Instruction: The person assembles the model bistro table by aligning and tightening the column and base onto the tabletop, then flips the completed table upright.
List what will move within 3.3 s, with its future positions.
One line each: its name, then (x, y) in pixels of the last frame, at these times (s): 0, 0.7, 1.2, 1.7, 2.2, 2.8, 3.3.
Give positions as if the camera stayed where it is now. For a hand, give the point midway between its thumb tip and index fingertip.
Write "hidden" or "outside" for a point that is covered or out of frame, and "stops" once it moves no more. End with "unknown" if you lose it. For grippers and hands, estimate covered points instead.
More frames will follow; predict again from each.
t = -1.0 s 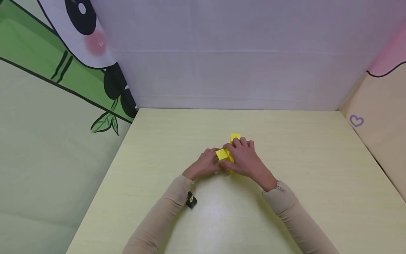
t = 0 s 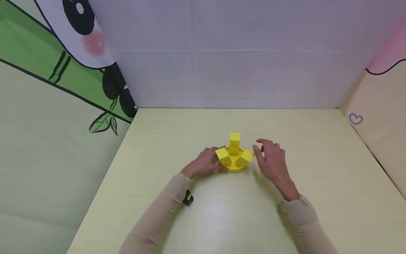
right hand: (248, 144) (236, 159) (233, 159) (235, 163) (244, 161) (244, 157) (246, 156)

